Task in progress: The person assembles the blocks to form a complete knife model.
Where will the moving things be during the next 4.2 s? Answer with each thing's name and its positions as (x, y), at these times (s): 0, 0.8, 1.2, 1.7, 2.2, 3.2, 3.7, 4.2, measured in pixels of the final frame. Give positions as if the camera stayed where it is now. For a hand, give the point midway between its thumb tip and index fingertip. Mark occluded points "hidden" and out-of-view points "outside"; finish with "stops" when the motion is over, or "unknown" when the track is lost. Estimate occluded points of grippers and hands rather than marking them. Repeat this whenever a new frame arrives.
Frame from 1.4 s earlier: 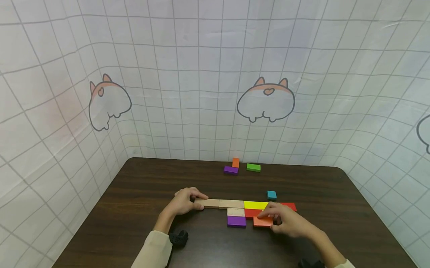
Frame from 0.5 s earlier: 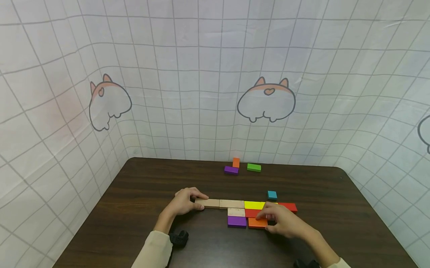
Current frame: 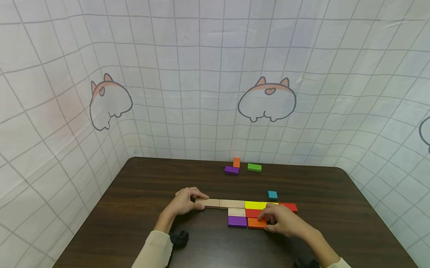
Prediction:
purple rectangular block: (232, 170) (232, 170) (232, 170) (232, 170) (232, 170) (231, 174) (233, 177) (241, 181)
right hand: (258, 221) (257, 220) (256, 206) (240, 178) (235, 172) (232, 174) (233, 177) (241, 180)

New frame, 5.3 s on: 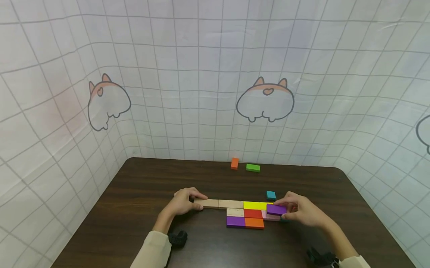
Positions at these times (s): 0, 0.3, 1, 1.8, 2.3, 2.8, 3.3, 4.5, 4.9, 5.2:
purple rectangular block: (277, 210) (278, 218) (277, 224) (274, 224) stops
right hand: (274, 208) (275, 216) (275, 222) (274, 222) (274, 222) (273, 222) (273, 220) (254, 168) (251, 166) (250, 169)

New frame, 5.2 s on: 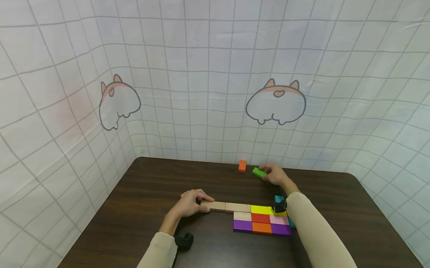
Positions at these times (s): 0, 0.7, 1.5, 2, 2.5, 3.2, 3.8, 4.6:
green rectangular block: (259, 173) (261, 179) (267, 205) (263, 229) (259, 236) (250, 235) (244, 235) (243, 235)
right hand: (258, 172) (260, 177) (264, 205) (262, 225) (257, 232) (250, 233) (245, 233) (244, 234)

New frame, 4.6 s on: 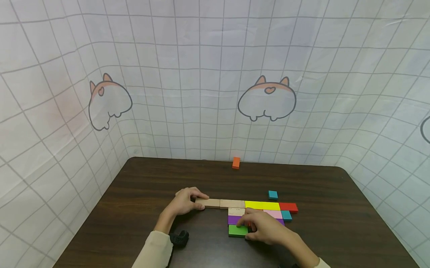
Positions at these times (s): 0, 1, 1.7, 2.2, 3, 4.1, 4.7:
orange rectangular block: (236, 163) (236, 163) (236, 163) (236, 163) (233, 167) (234, 169) (243, 172)
right hand: (239, 229) (241, 195) (236, 167) (234, 162) (232, 164) (234, 169) (243, 171)

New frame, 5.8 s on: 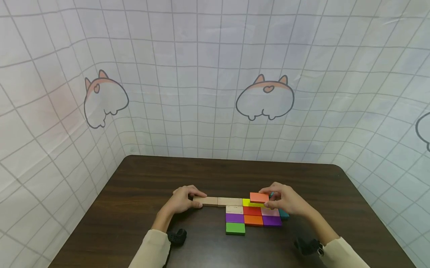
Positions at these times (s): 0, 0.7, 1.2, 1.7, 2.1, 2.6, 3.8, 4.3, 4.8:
orange rectangular block: (259, 197) (262, 225) (260, 229) (257, 230) stops
small teal square block: (271, 195) (271, 195) (271, 195) (271, 195) (271, 195) (271, 195) (271, 191) (280, 195) (283, 219)
right hand: (259, 197) (262, 221) (261, 226) (258, 227) (257, 228) (257, 227) (268, 190) (278, 194) (280, 217)

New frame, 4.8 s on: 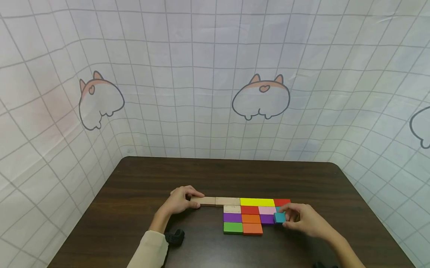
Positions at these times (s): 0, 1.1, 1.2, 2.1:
small teal square block: (280, 218) (268, 230) stops
right hand: (278, 216) (266, 227) stops

